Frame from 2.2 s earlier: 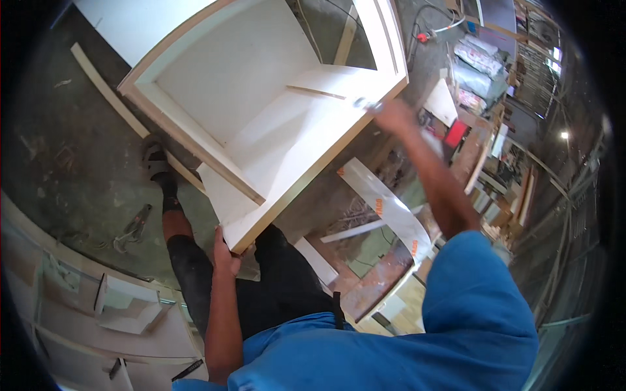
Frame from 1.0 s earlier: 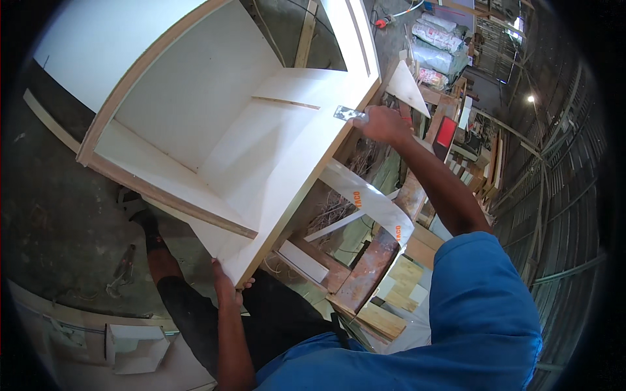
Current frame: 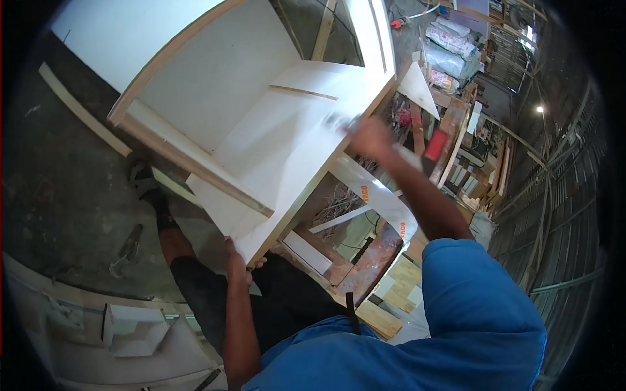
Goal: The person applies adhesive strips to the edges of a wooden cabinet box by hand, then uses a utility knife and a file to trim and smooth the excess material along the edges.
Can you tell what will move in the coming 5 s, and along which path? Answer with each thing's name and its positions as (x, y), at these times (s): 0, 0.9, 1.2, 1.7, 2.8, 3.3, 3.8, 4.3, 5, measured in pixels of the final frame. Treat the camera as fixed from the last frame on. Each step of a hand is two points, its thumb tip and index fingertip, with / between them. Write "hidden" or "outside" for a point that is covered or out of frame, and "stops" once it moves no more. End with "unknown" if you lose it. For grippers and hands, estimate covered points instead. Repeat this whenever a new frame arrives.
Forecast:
metal trimming blade tool with red and black handle: (342, 123) (328, 169) (304, 204) (277, 240) (378, 92) (379, 73) (355, 104) (287, 186) (270, 225)
left hand: (225, 237)/(251, 237) (229, 235)/(255, 236) (229, 234)/(253, 235) (232, 233)/(250, 232) (250, 154)/(239, 157) (256, 153)/(240, 167) (277, 152)/(247, 158) (283, 150)/(254, 152) (270, 145)/(240, 151)
right hand: (343, 134)/(359, 131) (314, 197)/(335, 195) (306, 219)/(323, 218) (283, 250)/(292, 238) (374, 96)/(370, 94) (372, 83)/(372, 80) (350, 117)/(351, 111) (286, 198)/(287, 189) (265, 234)/(262, 230)

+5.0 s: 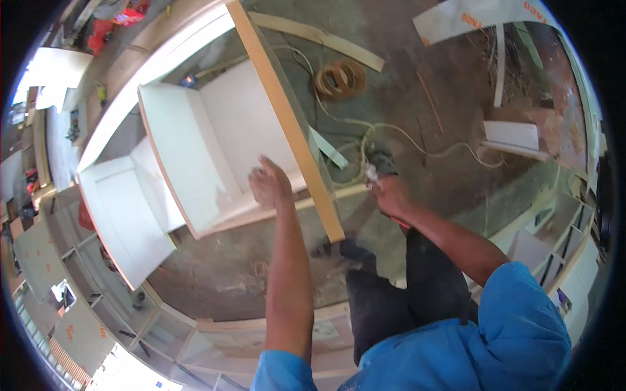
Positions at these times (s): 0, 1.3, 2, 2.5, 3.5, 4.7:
metal trimming blade tool with red and black handle: (373, 176) (237, 10) (246, 30) (300, 142) (331, 80) (251, 18)
left hand: (261, 157)/(266, 174) (262, 174)/(268, 191) (258, 169)/(266, 188) (257, 160)/(266, 179) (259, 164)/(267, 185) (266, 166)/(271, 182)
right hand: (371, 190)/(371, 187) (245, 16)/(247, 16) (261, 37)/(256, 35) (315, 149)/(305, 141) (331, 96)/(331, 94) (264, 20)/(259, 19)

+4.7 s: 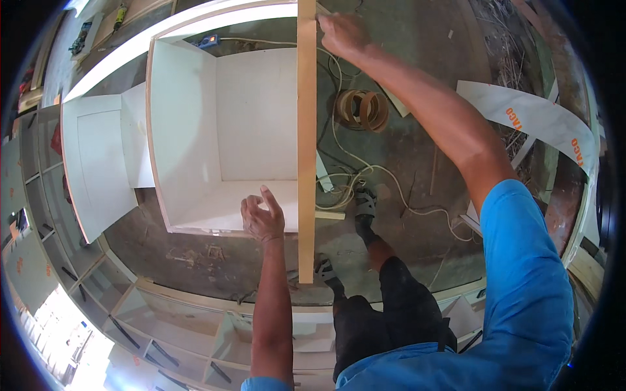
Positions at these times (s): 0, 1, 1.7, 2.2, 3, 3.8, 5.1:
metal trimming blade tool with red and black handle: (317, 18) (309, 242) (332, 183) (312, 211) (318, 251) outside (290, 138)
left hand: (264, 189)/(262, 204) (264, 181)/(262, 192) (262, 179)/(262, 196) (261, 181)/(261, 198) (256, 182)/(255, 200) (250, 200)/(254, 210) (245, 195)/(253, 206)
right hand: (329, 28)/(325, 23) (327, 253)/(323, 246) (336, 203)/(341, 191) (320, 219)/(335, 211) (326, 260)/(326, 256) outside (295, 147)/(303, 145)

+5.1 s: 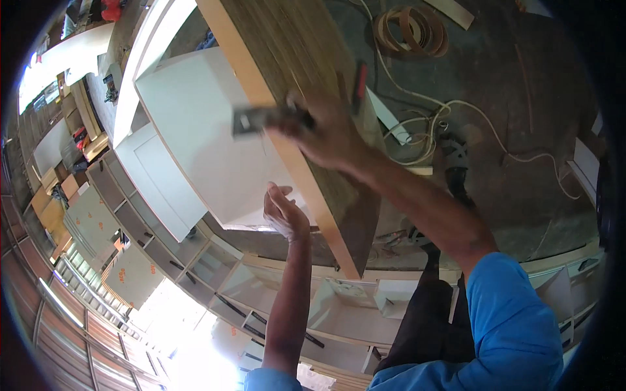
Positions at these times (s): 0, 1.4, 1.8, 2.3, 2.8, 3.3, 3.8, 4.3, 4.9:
metal trimming blade tool with red and black handle: (266, 119) (362, 77) outside outside outside (304, 87) (354, 219) (392, 270) (357, 249)
left hand: (269, 187)/(289, 192) (273, 180)/(290, 190) (281, 182)/(294, 194) (286, 182)/(294, 196) (284, 181)/(294, 195) (277, 178)/(291, 189) (271, 176)/(288, 180) stops
right hand: (272, 130)/(296, 117) (369, 95)/(370, 94) outside outside outside (321, 94)/(304, 84) (368, 224)/(357, 217) (393, 274)/(386, 263) (370, 249)/(365, 240)

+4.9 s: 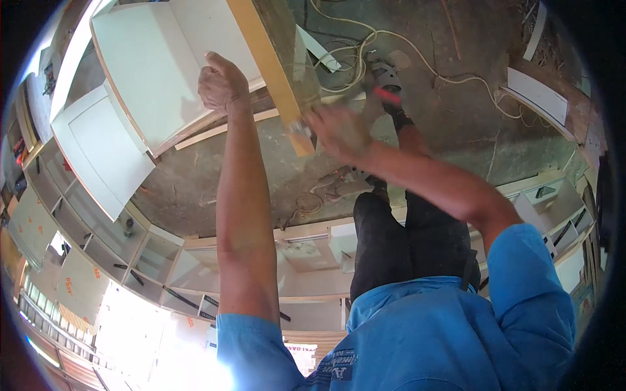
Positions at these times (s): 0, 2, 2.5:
metal trimming blade tool with red and black handle: (303, 129) outside hidden
left hand: (208, 54)/(224, 75) (269, 38)/(246, 52) (310, 119)/(285, 118)
right hand: (318, 127)/(309, 117) outside unknown

